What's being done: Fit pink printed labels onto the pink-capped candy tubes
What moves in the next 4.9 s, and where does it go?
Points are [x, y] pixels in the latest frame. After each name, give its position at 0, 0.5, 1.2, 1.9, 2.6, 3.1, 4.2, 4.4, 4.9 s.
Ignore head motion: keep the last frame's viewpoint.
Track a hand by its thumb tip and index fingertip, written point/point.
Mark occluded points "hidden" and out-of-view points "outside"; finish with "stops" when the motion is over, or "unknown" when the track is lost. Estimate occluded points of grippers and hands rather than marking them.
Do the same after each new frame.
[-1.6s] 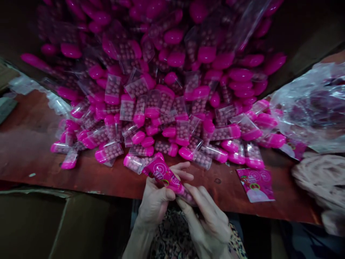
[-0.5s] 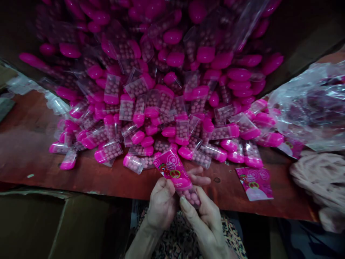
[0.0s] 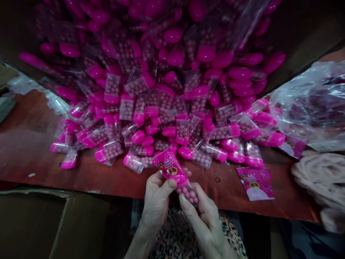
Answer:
pink-capped clear candy tube: [187, 191] [183, 192] [178, 188] [178, 191] [182, 187] [184, 185] [186, 181] [188, 183] [191, 186]
pink printed sleeve label: [169, 167] [167, 170] [166, 161] [170, 163] [197, 166] [198, 169] [199, 163] [197, 164] [195, 166]
left hand: [177, 178]/[180, 172] [178, 187]/[184, 180] [168, 174]/[178, 176] [171, 174]/[181, 172] [197, 194]/[193, 188] [195, 193]/[187, 185] [183, 176]/[185, 171] [184, 178]/[183, 170] [187, 179]/[191, 178]
right hand: [182, 196]/[178, 194] [182, 199]/[177, 194] [173, 199]/[188, 175] [174, 204]/[185, 176] [192, 175]/[187, 171] [197, 187]/[195, 174] [188, 185]/[186, 176] [189, 187]/[182, 176] [186, 187]/[180, 183]

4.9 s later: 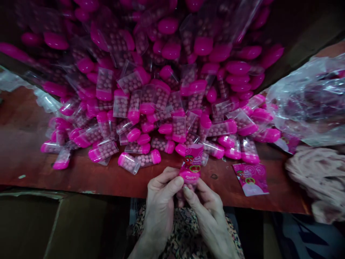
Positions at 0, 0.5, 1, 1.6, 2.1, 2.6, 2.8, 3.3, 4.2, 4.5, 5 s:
pink-capped clear candy tube: [188, 184] [180, 186] [184, 189] [178, 191] [181, 193] [187, 190] [182, 186] [179, 183] [179, 183] [175, 184] [174, 179]
pink printed sleeve label: [191, 164] [172, 164] [176, 168] [170, 170] [172, 168] [180, 169] [174, 164] [174, 158] [172, 160] [165, 161] [166, 165]
left hand: [183, 177]/[187, 176] [172, 165]/[176, 168] [182, 179]/[193, 181] [189, 191]/[199, 191] [188, 191]/[198, 184] [185, 182]/[199, 180] [177, 173]/[186, 169] [173, 170]/[182, 167] [174, 173]/[182, 172] [165, 168]/[177, 164] [167, 171]/[178, 168]
right hand: [182, 185]/[177, 181] [180, 189]/[172, 191] [186, 198]/[184, 179] [180, 202]/[176, 179] [183, 198]/[174, 185] [188, 194]/[180, 180] [179, 193]/[172, 186] [180, 193]/[173, 187] [179, 190]/[174, 196] [178, 189]/[174, 203] [172, 187]/[169, 194]

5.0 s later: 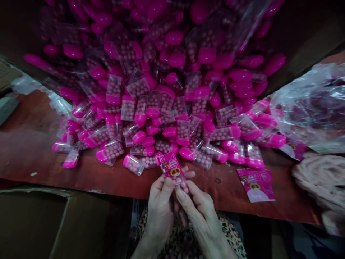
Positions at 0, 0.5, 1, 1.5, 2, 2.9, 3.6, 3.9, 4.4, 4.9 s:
pink-capped clear candy tube: [178, 181] [177, 179] [181, 184] [180, 186] [174, 186] [172, 176] [165, 173] [165, 172] [170, 172] [173, 177]
pink printed sleeve label: [171, 168] [173, 171] [176, 178] [179, 184] [172, 183] [169, 173] [164, 172] [164, 171] [168, 171] [171, 175]
left hand: [172, 173]/[183, 170] [174, 169]/[182, 172] [178, 180]/[183, 170] [182, 192]/[187, 174] [175, 189]/[177, 177] [171, 169]/[171, 171] [163, 165]/[163, 167] [163, 166]/[163, 170] [168, 168]/[169, 169] [170, 172]/[171, 172]
right hand: [176, 189]/[173, 196] [176, 188]/[172, 197] [180, 193]/[175, 199] [180, 197]/[182, 210] [175, 199]/[172, 204] [175, 189]/[177, 174] [182, 189]/[179, 174] [170, 188]/[173, 189] [179, 184]/[181, 171] [178, 187]/[177, 174]

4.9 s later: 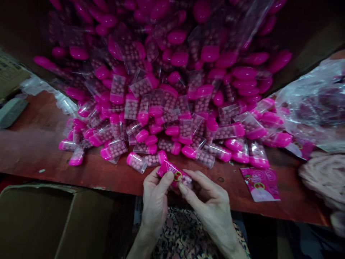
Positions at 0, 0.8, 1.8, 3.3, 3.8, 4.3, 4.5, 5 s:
pink-capped clear candy tube: [175, 175] [171, 172] [172, 176] [173, 184] hidden hidden hidden hidden
pink printed sleeve label: [173, 173] [170, 171] [171, 176] [174, 185] hidden hidden hidden hidden
left hand: [173, 170]/[174, 170] [168, 165]/[169, 168] [170, 169]/[170, 173] [178, 182]/[173, 180] unknown
right hand: [180, 185]/[180, 172] [180, 187]/[187, 167] [180, 194]/[181, 176] [181, 202]/[182, 188] [184, 191]/[181, 192] [263, 197]/[267, 192] [271, 187]/[269, 180] [278, 194]/[280, 186]

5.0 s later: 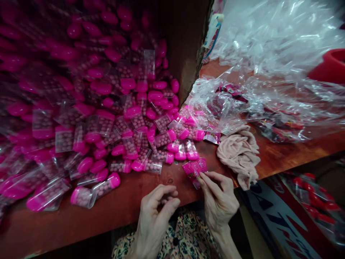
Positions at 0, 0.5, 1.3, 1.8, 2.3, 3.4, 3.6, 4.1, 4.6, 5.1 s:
pink printed sleeve label: [195, 171] [174, 182] [163, 190] [157, 197] [153, 193] [121, 187] [122, 185] [125, 184] [126, 188] [139, 191]
pink-capped clear candy tube: [147, 166] [147, 166] [147, 166] [147, 166] [147, 166] [155, 177] [157, 185] [152, 190] [155, 183] [148, 179]
left hand: [177, 198]/[178, 190] [172, 179]/[173, 182] [158, 180]/[158, 187] [152, 187]/[151, 190] [150, 192]/[150, 184] [114, 181]/[113, 182] [117, 179]/[115, 181] [122, 177]/[121, 180] [121, 179]/[122, 183] [137, 185]/[134, 183]
right hand: [202, 178]/[199, 172] [178, 186]/[179, 181] [169, 193]/[167, 184] [163, 193]/[163, 198] [161, 189]/[158, 196] [158, 183]/[161, 179] [159, 192]/[164, 186] [155, 198]/[159, 192] [160, 190]/[161, 183] [150, 189]/[146, 189]

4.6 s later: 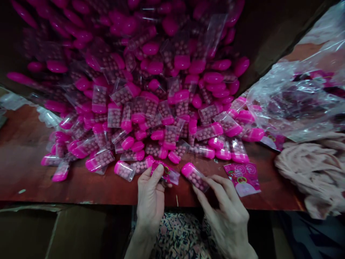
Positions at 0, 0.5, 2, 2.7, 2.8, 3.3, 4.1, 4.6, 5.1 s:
pink printed sleeve label: [164, 173] [178, 179] [180, 180] [182, 188] [179, 185] [167, 176] [169, 181] stops
pink-capped clear candy tube: [196, 177] [192, 171] [192, 171] [192, 171] [192, 171] [205, 180] [197, 194] [196, 197] [193, 191]
left hand: [163, 164]/[162, 168] [178, 174]/[173, 170] [175, 174]/[178, 177] [173, 179]/[182, 178] [169, 175]/[177, 174] [160, 168]/[164, 168] [163, 169]/[169, 171] [163, 170]/[169, 170] [165, 169]/[173, 169]
right hand: [201, 185]/[204, 178] [194, 181]/[191, 180] [196, 185]/[194, 182] [198, 183]/[191, 178] [202, 181]/[196, 171] [204, 187]/[207, 175] [198, 201]/[196, 187] [197, 204]/[195, 188] [195, 199]/[193, 184]

